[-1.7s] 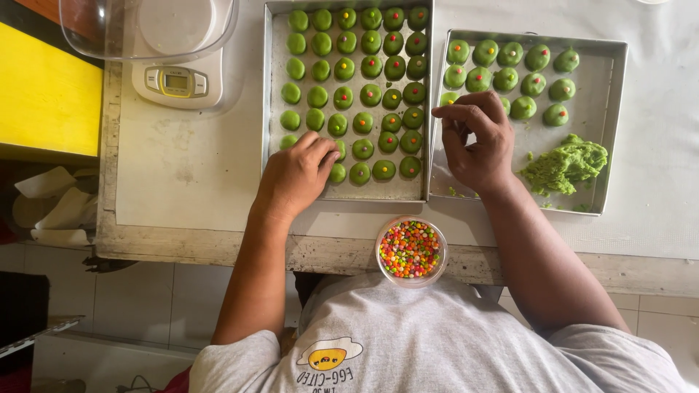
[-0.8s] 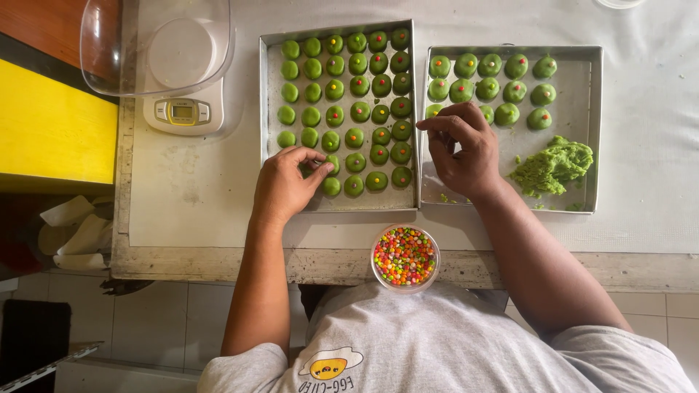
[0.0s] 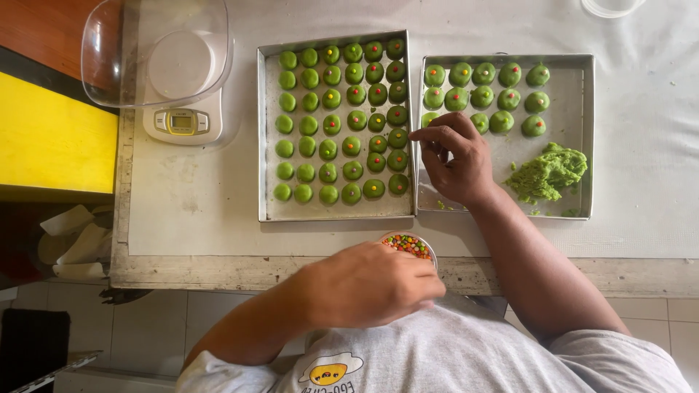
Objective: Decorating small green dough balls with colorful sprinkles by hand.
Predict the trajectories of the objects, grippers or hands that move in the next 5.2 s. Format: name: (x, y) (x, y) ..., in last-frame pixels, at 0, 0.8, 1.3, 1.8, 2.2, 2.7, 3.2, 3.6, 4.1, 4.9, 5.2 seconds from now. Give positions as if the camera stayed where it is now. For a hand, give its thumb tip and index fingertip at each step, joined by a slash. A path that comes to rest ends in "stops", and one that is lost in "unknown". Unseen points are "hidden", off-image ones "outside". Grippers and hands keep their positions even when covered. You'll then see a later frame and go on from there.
red sprinkle: hidden hidden hidden hidden hidden (300, 167) (321, 162) (325, 189) stops
left hand: (431, 304)/(421, 294) (410, 267)/(403, 277) (415, 269)/(407, 275) (406, 271)/(413, 272) (372, 244)/(379, 238) (297, 167)/(297, 171) (311, 166)/(319, 161) (321, 194)/(326, 187) (330, 198)/(329, 194) (286, 171)/(284, 160) (272, 167)/(268, 154)
right hand: (427, 140)/(413, 138) (428, 140)/(414, 138) (426, 140)/(413, 139) (425, 141)/(413, 139) (429, 139)/(414, 138) (428, 140)/(412, 137) (430, 137)/(414, 135) (428, 137)/(413, 137) (428, 138)/(412, 137) (387, 243)/(380, 255) (420, 275)/(413, 276)

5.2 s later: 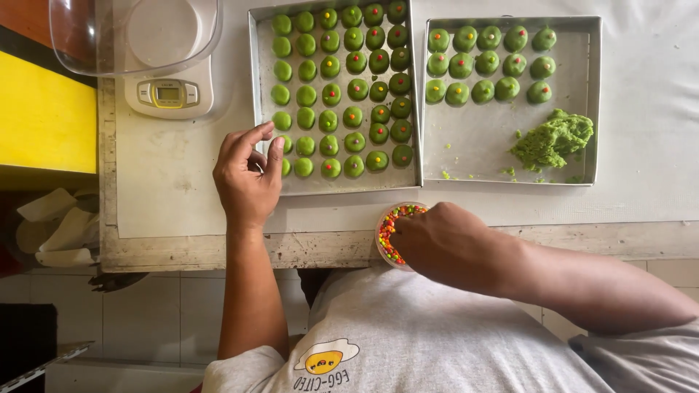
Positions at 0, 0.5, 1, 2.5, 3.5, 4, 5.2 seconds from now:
yellow sprinkle: hidden hidden (427, 125) (307, 96) stops
left hand: (275, 137)/(271, 124) (261, 133)/(256, 123) (250, 136)/(247, 130) (246, 138)/(248, 139) (431, 214)/(450, 183) (334, 39)/(319, 28) (236, 124)/(228, 117)
right hand: (430, 247)/(422, 248) (422, 251)/(420, 241) (425, 123)/(427, 123) (346, 84)/(344, 82) (437, 131)/(434, 132) (434, 149)/(426, 151) (379, 200)/(380, 194)

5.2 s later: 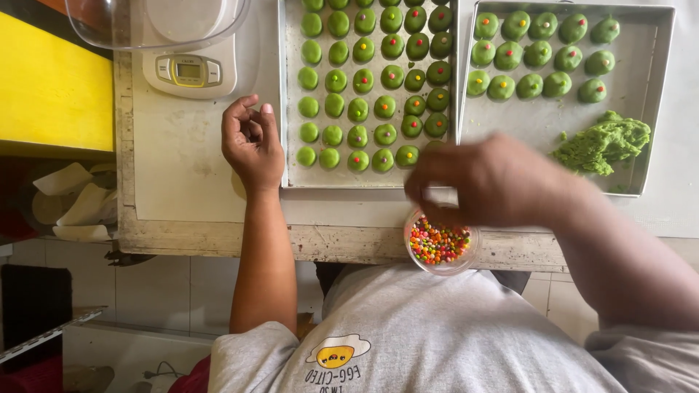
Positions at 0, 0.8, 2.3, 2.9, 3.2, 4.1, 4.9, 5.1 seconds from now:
left hand: (262, 109)/(255, 101) (240, 110)/(235, 103) (249, 109)/(247, 106) (252, 108)/(251, 104) (251, 111)/(252, 108) (239, 108)/(212, 94) stops
right hand: (419, 204)/(420, 198) (359, 6)/(358, 22) (446, 254)/(439, 255) (455, 248)/(445, 241) (443, 228)/(436, 234) (340, 103)/(332, 101) (336, 137)/(321, 124) (353, 137)/(341, 129)

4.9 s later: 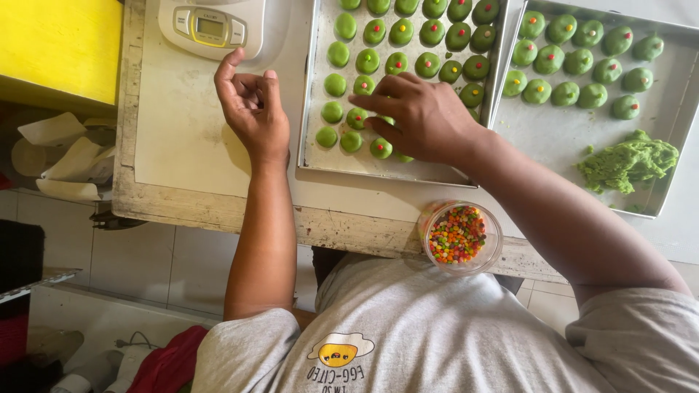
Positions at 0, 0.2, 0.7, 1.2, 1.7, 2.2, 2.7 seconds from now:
orange sprinkle: hidden hidden hidden hidden (413, 167) (348, 139) (350, 142)
right hand: (366, 119)/(353, 103) (393, 120)/(380, 110) (470, 228)/(465, 244) (460, 241)/(457, 239) (420, 168)/(422, 176) (355, 133)/(360, 137) (422, 181)/(420, 191)

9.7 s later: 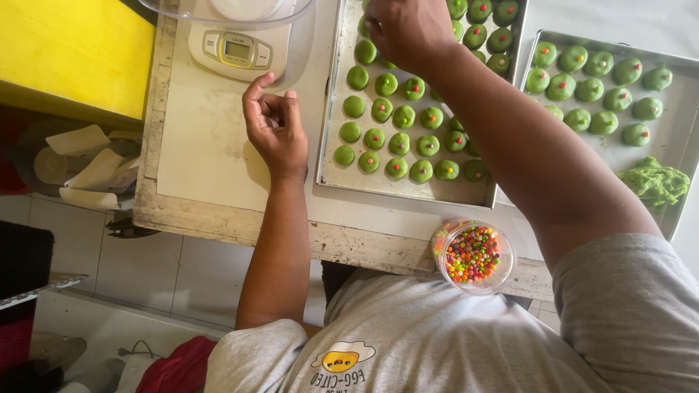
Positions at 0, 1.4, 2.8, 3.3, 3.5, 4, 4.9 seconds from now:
right hand: (375, 17)/(391, 34) (372, 43)/(372, 51) (479, 269)/(474, 261) (482, 270)/(475, 263) (486, 271)/(477, 264) (463, 214)/(463, 212) (383, 58)/(376, 54)

